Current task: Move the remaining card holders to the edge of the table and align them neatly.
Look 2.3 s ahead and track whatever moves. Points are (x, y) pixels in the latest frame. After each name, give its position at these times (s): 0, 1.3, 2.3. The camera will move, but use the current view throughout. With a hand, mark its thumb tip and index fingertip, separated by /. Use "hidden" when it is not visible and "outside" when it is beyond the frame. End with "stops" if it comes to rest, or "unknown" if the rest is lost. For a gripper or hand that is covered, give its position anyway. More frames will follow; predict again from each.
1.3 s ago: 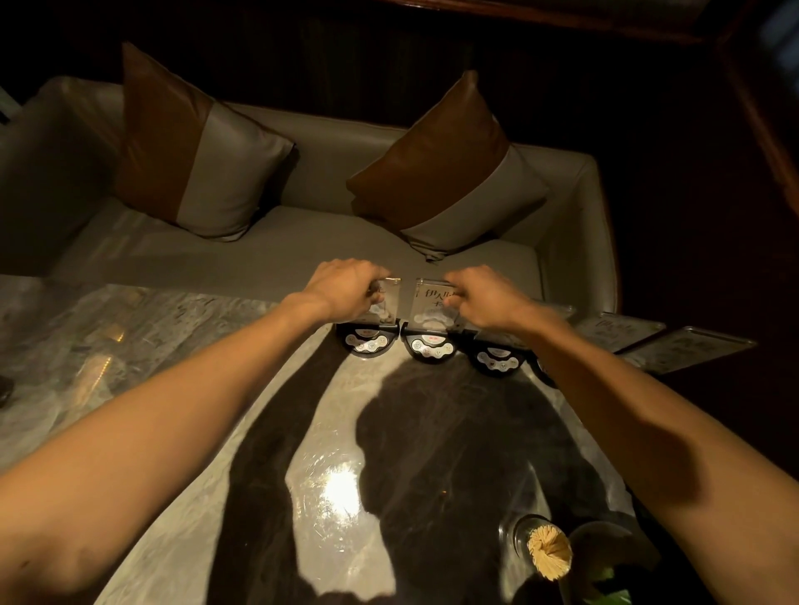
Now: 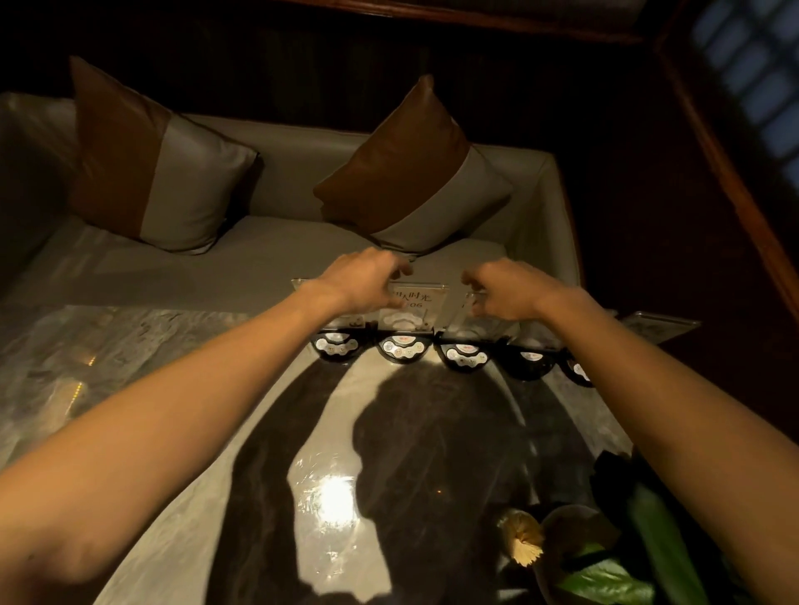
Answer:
left hand: (409, 304)/(412, 271) (414, 300)/(421, 284) (426, 309)/(428, 274)
right hand: (478, 307)/(467, 290) (493, 301)/(480, 298) (478, 309)/(477, 285)

